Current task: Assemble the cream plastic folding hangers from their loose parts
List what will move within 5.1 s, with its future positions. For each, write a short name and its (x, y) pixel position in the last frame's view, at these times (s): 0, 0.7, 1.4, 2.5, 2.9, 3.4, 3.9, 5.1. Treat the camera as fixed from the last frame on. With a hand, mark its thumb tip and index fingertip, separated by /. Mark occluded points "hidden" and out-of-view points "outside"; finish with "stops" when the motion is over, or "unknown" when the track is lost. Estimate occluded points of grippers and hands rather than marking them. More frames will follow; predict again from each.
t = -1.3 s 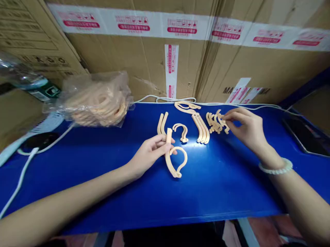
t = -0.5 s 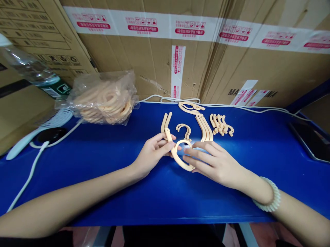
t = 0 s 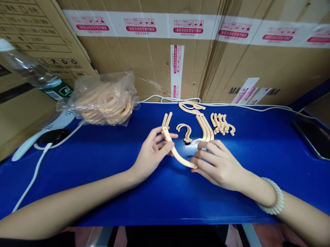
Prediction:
cream curved hanger arm: (175, 154) (158, 147) (145, 125) (162, 122) (165, 119) stops
cream hanger hook: (197, 141) (204, 154) (206, 139) (188, 130) (188, 128) (187, 126) (187, 126) (189, 120)
left hand: (175, 141)/(169, 129) (184, 168)/(182, 170) (170, 145)/(173, 146) (174, 157)/(176, 135) (181, 157)/(178, 131) (178, 158)/(179, 134) (177, 156)/(178, 132) (188, 130)/(193, 127)
right hand: (193, 168)/(191, 161) (190, 167)/(196, 173) (193, 161)/(195, 159) (187, 145)/(182, 141) (185, 137)/(180, 133) (223, 135)/(216, 126) (226, 129)/(218, 125) (231, 149)/(233, 127)

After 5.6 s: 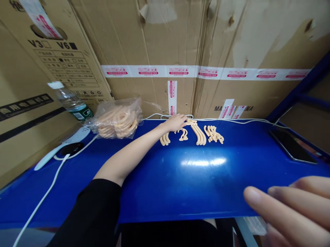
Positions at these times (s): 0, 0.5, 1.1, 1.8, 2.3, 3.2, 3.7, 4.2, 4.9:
cream curved hanger arm: (189, 122) (189, 121) (190, 124) (185, 151) (169, 146) (171, 165) (170, 176) (169, 173) (166, 161)
cream curved hanger arm: hidden hidden hidden (183, 164) (189, 150) hidden hidden hidden (177, 161)
small cream hanger end piece: hidden hidden hidden (192, 144) (201, 139) (203, 140) (200, 150) (210, 164) (217, 133)
small cream hanger end piece: hidden hidden hidden hidden (169, 135) hidden hidden hidden (172, 149)
left hand: (186, 123)/(187, 120) (188, 124)/(189, 120) (188, 129)/(189, 121) (182, 155)/(180, 152) (172, 142)/(172, 146) (183, 152)/(181, 158) (182, 158)/(185, 166) (183, 156)/(181, 168) (179, 146)/(182, 146)

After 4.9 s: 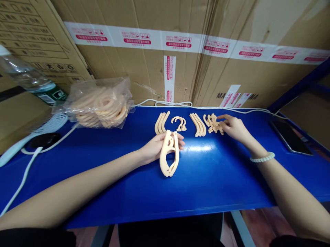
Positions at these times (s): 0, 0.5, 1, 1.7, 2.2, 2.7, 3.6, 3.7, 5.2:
cream curved hanger arm: (163, 155) (167, 157) (172, 148) (168, 142) (164, 141) (165, 142) (167, 140) (168, 140) (174, 137)
cream hanger hook: hidden hidden hidden (179, 136) (174, 135) (177, 135) (177, 137) (179, 135) (177, 158)
cream curved hanger arm: (176, 156) (180, 155) (183, 135) (199, 131) (213, 133) (189, 119) (188, 121) stops
small cream hanger end piece: (170, 142) (170, 143) (176, 134) (166, 130) (161, 128) (164, 128) (166, 129) (169, 126) (194, 134)
left hand: (178, 139)/(182, 139) (177, 142)/(182, 136) (180, 138)/(182, 139) (175, 136)/(174, 144) (170, 133)/(169, 142) (171, 133)/(171, 143) (174, 139)/(173, 133) (174, 140)/(175, 135) (171, 141)/(174, 136)
right hand: (221, 122)/(217, 119) (195, 148)/(187, 142) (183, 159)/(182, 159) (189, 149)/(187, 152) (191, 148)/(189, 153) (196, 133)/(189, 135) (190, 150)/(180, 138) (189, 153)/(178, 142) (193, 138)/(188, 135)

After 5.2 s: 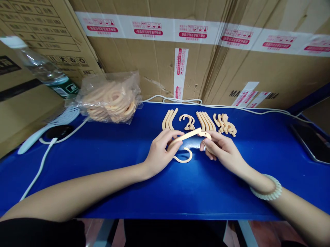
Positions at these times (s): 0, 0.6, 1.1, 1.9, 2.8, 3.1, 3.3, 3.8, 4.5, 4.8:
cream curved hanger arm: (183, 137) (188, 147) (189, 148) (183, 140) (178, 148) (177, 146) (176, 145) (180, 144) (167, 139) (166, 139)
cream hanger hook: (186, 159) (178, 165) (179, 169) (178, 162) (192, 143) (192, 140) (188, 136) (201, 136) (206, 145) (204, 146)
small cream hanger end piece: (206, 136) (208, 164) (203, 154) (208, 156) (227, 124) (222, 122) (226, 124) stops
left hand: (180, 141)/(183, 136) (186, 148)/(181, 149) (187, 150)/(179, 154) (182, 140)/(184, 146) (183, 141)/(182, 137) (182, 138)/(180, 135) (181, 138)/(179, 135) (178, 137)/(172, 122) (188, 159)/(187, 160) (188, 161)/(183, 165)
right hand: (204, 139)/(198, 136) (195, 151)/(190, 156) (195, 153)/(197, 162) (198, 148)/(195, 154) (229, 125)/(221, 124) (225, 130)/(214, 123) (198, 160)/(190, 147) (193, 159)/(192, 155) (192, 165)/(193, 160) (191, 172)/(190, 164)

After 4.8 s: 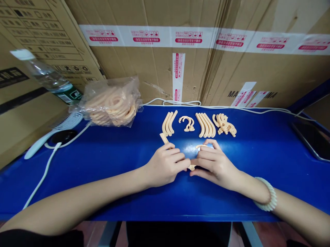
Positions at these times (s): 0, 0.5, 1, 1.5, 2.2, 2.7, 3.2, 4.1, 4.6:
cream curved hanger arm: (164, 123) (164, 123) (164, 123) (164, 123) (164, 123) (164, 123) (164, 123) (171, 115) (172, 112)
cream curved hanger arm: (166, 141) (163, 140) (157, 115) (163, 121) (167, 117) (167, 118) (167, 118) (169, 113) (168, 112)
cream hanger hook: (203, 147) (200, 151) (202, 144) (202, 143) (189, 118) (187, 122) stops
cream curved hanger arm: (201, 125) (201, 125) (201, 125) (201, 125) (201, 125) (201, 125) (201, 125) (205, 119) (208, 116)
left hand: (187, 162)/(183, 166) (186, 163)/(184, 167) (166, 132)/(172, 134) (156, 133)/(165, 133) (175, 137)/(180, 129) (177, 131)/(181, 128) (176, 133)/(179, 129) (179, 125)/(183, 123) (177, 130)/(181, 119)
right hand: (190, 173)/(189, 165) (191, 174)/(190, 166) (194, 164)/(192, 156) (196, 160)/(194, 153) (190, 131)/(187, 130) (222, 131)/(216, 121) (229, 127)/(223, 120) unknown

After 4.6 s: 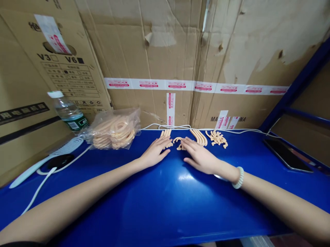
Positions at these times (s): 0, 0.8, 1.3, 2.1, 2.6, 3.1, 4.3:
cream hanger hook: (179, 141) (178, 133) stops
cream curved hanger arm: (162, 134) (160, 135) (160, 135) (160, 135) (160, 135) (159, 136) (172, 145)
cream hanger hook: (177, 141) (176, 133) stops
left hand: (170, 149)/(173, 140) (161, 147)/(167, 144) (161, 147)/(166, 146) (160, 147)/(165, 146) (159, 147)/(163, 146) (159, 147)/(164, 147) (175, 154)/(177, 149)
right hand: (183, 160)/(179, 142) (182, 154)/(176, 153) (183, 154)/(176, 154) (182, 154)/(177, 154) (183, 154)/(177, 154) (183, 152)/(178, 151) (186, 144)/(184, 144)

